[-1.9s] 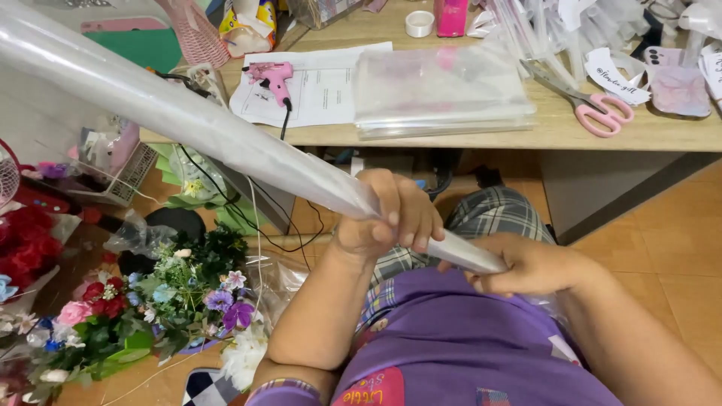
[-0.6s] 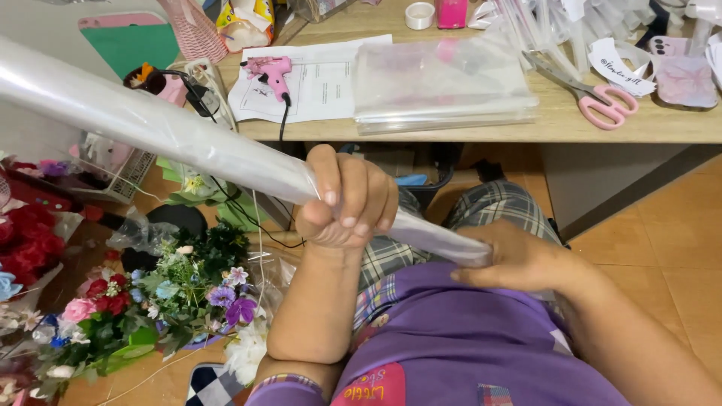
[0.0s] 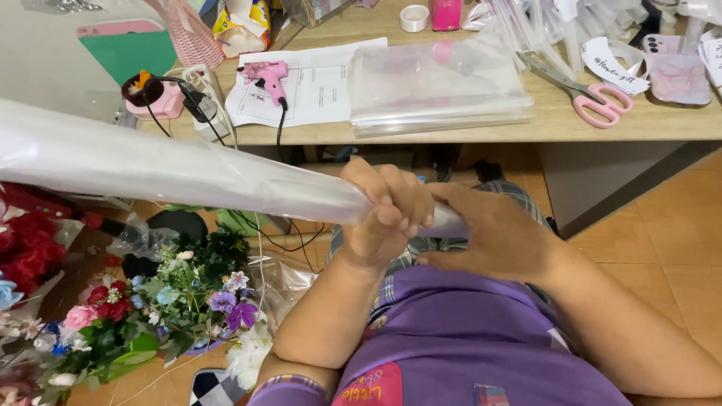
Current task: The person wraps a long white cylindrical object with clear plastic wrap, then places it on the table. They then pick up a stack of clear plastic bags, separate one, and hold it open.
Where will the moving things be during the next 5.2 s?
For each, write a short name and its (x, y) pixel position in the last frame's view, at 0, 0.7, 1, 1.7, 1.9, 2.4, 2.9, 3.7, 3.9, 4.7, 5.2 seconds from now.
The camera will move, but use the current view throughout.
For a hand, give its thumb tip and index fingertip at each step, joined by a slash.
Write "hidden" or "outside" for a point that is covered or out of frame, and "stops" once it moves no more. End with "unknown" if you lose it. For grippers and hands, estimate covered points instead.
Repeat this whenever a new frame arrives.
long roll of clear plastic wrap: (243, 183) (256, 202) (251, 182) (256, 195) (263, 201) (258, 204) (260, 182) (253, 181) (251, 176) (249, 170) (250, 149)
left hand: (391, 215)/(381, 210) (409, 203)/(391, 203) (432, 238)/(400, 186) (441, 213)/(390, 171) (428, 200)/(399, 187) (441, 263)/(422, 197) (388, 207)/(395, 200) (389, 208)/(397, 199) (370, 230)/(398, 196) (398, 251)/(410, 198) (391, 194)/(411, 185)
right hand: (418, 263)/(420, 193) (434, 206)/(440, 179) (428, 226)/(443, 209) (437, 216)/(439, 185) (449, 207)/(445, 189) (449, 220)/(462, 207) (437, 228)/(443, 193) (437, 224)/(443, 188) (438, 224)/(443, 196) (444, 240)/(442, 219) (441, 233)/(453, 192)

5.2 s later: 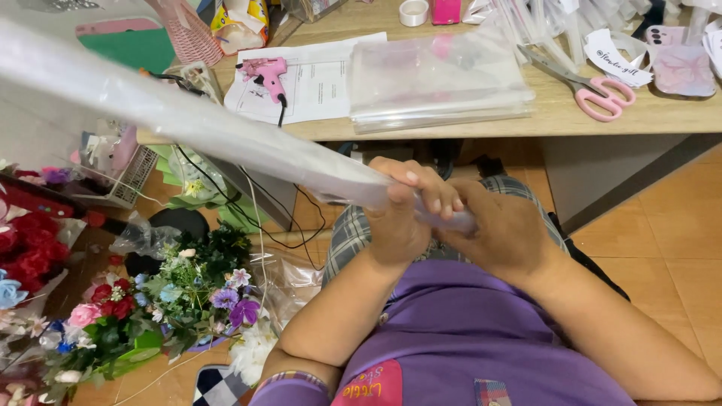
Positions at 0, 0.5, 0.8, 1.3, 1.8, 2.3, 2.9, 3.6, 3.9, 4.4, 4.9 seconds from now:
long roll of clear plastic wrap: (248, 147) (247, 151) (248, 176) (257, 196) (254, 194) (252, 160) (260, 182) (259, 173) (254, 169) (263, 165) (259, 159)
left hand: (390, 191)/(410, 181) (414, 206)/(419, 204) (396, 201)/(410, 199) (374, 228)/(400, 194) (415, 232)/(403, 185) (426, 200)/(413, 185) (377, 184)/(384, 183) (386, 191)/(388, 185) (397, 187)/(394, 183) (396, 164)/(386, 149) (413, 179)/(402, 168)
right hand: (442, 229)/(453, 188) (433, 234)/(452, 208) (441, 217)/(450, 201) (456, 199)/(455, 185) (469, 195)/(471, 194) (447, 227)/(456, 198) (449, 204)/(463, 179) (452, 201)/(456, 193) (440, 207)/(448, 175) (441, 206)/(452, 174) (449, 209)/(454, 187)

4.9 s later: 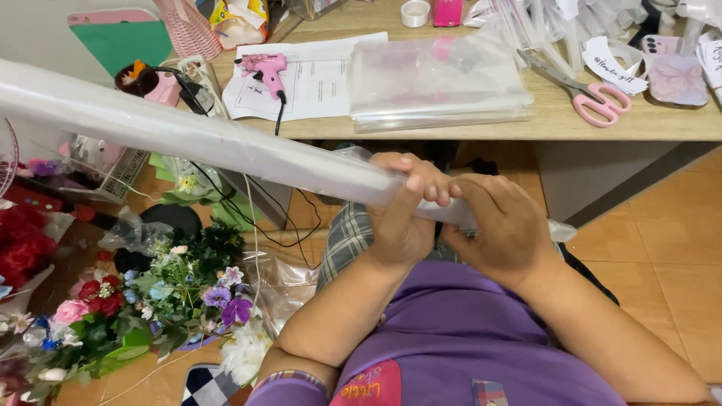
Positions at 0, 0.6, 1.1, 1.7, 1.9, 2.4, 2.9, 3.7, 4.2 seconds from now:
long roll of clear plastic wrap: (259, 155) (258, 136) (264, 164) (259, 159) (258, 161) (257, 149) (257, 156) (283, 103) (259, 126)
left hand: (415, 178)/(404, 167) (412, 169)/(412, 156) (384, 166)/(387, 151) (418, 181)/(409, 168) (430, 182)/(409, 163) (415, 176)/(407, 167) (398, 184)/(400, 166) (376, 161)/(395, 160) (412, 184)/(413, 168)
right hand: (449, 209)/(455, 188) (442, 226)/(455, 193) (440, 204)/(455, 179) (440, 210)/(456, 187) (439, 211)/(448, 180) (435, 215)/(431, 183) (447, 211)/(445, 176) (446, 243)/(435, 184) (452, 244)/(461, 212)

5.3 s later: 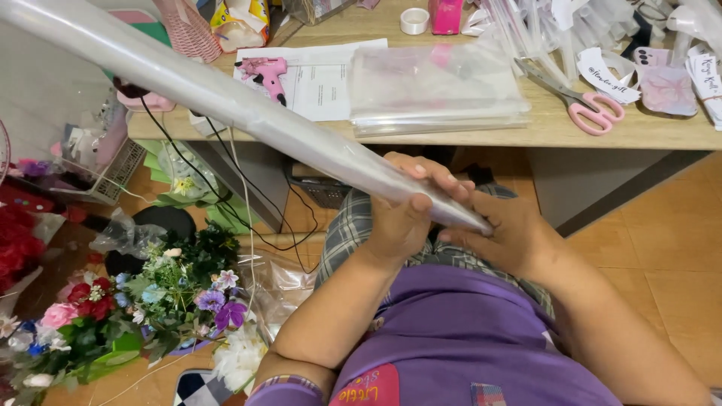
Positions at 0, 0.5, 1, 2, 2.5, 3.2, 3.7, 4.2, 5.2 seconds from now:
long roll of clear plastic wrap: (265, 121) (267, 164) (260, 156) (260, 183) (262, 173) (265, 174) (260, 163) (265, 134) (267, 116)
left hand: (419, 200)/(418, 173) (397, 190)/(410, 189) (379, 178)/(404, 192) (357, 177)/(383, 180) (391, 181)/(395, 188) (368, 169)/(384, 176) (387, 176)/(395, 179) (403, 178)/(398, 172) (415, 180)/(405, 169)
right hand: (443, 235)/(457, 217) (447, 216)/(460, 194) (440, 223)/(452, 199) (438, 205)/(444, 194) (443, 214)/(454, 187) (439, 216)/(452, 194) (441, 214)/(448, 192) (443, 222)/(445, 199) (437, 230)/(444, 206)

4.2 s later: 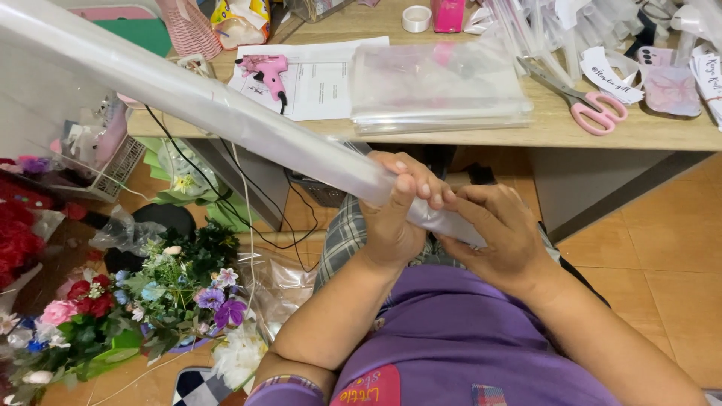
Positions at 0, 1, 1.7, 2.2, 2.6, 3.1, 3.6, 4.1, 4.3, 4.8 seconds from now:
long roll of clear plastic wrap: (265, 132) (267, 114) (264, 138) (274, 159) (280, 156) (277, 158) (275, 161) (277, 178) (283, 171) (295, 157)
left hand: (404, 177)/(399, 171) (416, 179)/(406, 168) (379, 164)/(390, 165) (385, 168)/(394, 161) (434, 191)/(422, 154) (425, 181)/(414, 184) (430, 202)/(422, 193) (419, 184)/(428, 180) (407, 178)/(416, 170) (413, 183)/(415, 160)
right hand: (444, 221)/(446, 198) (438, 230)/(445, 206) (439, 229)/(445, 191) (449, 222)/(443, 201) (465, 206)/(462, 190) (447, 215)/(453, 190) (454, 213)/(457, 205) (455, 212)/(478, 189) (456, 201)/(460, 196) (455, 198)/(461, 180)

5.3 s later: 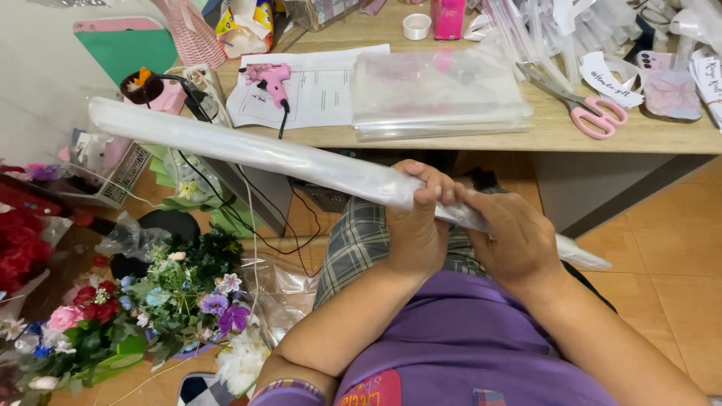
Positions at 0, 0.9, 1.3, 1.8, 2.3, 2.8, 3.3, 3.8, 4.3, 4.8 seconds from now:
long roll of clear plastic wrap: (327, 170) (328, 132) (337, 132) (326, 130) (300, 154) (293, 161) (296, 138) (291, 163) (298, 167) (488, 116)
left hand: (421, 190)/(416, 166) (410, 178)/(415, 143) (405, 178)/(409, 136) (415, 178)/(403, 131) (407, 194)/(409, 188) (416, 191)/(425, 187) (406, 183)/(421, 187) (401, 180)/(407, 191) (402, 181)/(406, 186) (478, 191)/(487, 174)
right hand: (470, 203)/(470, 184) (467, 209)/(470, 183) (474, 204)/(476, 176) (473, 216)/(457, 201) (456, 239)/(455, 203) (462, 233)/(469, 208) (453, 242)/(461, 198) (448, 220)/(451, 198) (454, 220)/(447, 205) (504, 198)/(500, 176)

